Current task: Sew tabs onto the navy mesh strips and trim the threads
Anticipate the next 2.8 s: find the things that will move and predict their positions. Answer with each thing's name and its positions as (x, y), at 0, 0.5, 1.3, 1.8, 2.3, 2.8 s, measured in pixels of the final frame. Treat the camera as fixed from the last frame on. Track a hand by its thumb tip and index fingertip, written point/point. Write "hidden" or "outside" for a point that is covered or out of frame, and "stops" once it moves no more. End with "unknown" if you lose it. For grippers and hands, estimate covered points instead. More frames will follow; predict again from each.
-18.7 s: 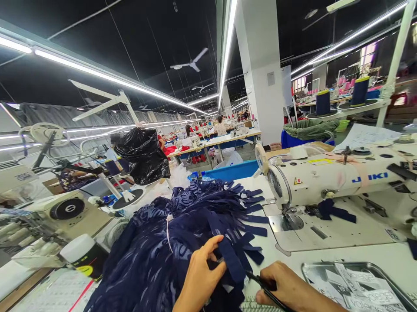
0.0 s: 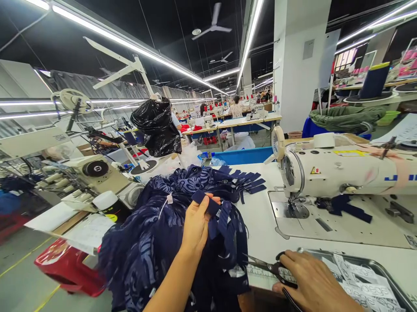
black scissors: (275, 270) (273, 272) (269, 251) (269, 253) (271, 251) (277, 254)
small bunch of navy tabbed strips: (216, 211) (223, 207) (242, 212) (246, 214) (250, 216) (251, 216)
left hand: (212, 196)/(210, 197) (222, 195)/(222, 196) (241, 196)/(241, 198) (247, 200)/(249, 202) (251, 203)/(252, 203) (253, 204)/(254, 203)
right hand: (277, 281)/(285, 276) (281, 282)/(287, 281) (268, 260)/(277, 255) (267, 260)/(274, 262) (268, 254)/(275, 253) (273, 254)/(279, 255)

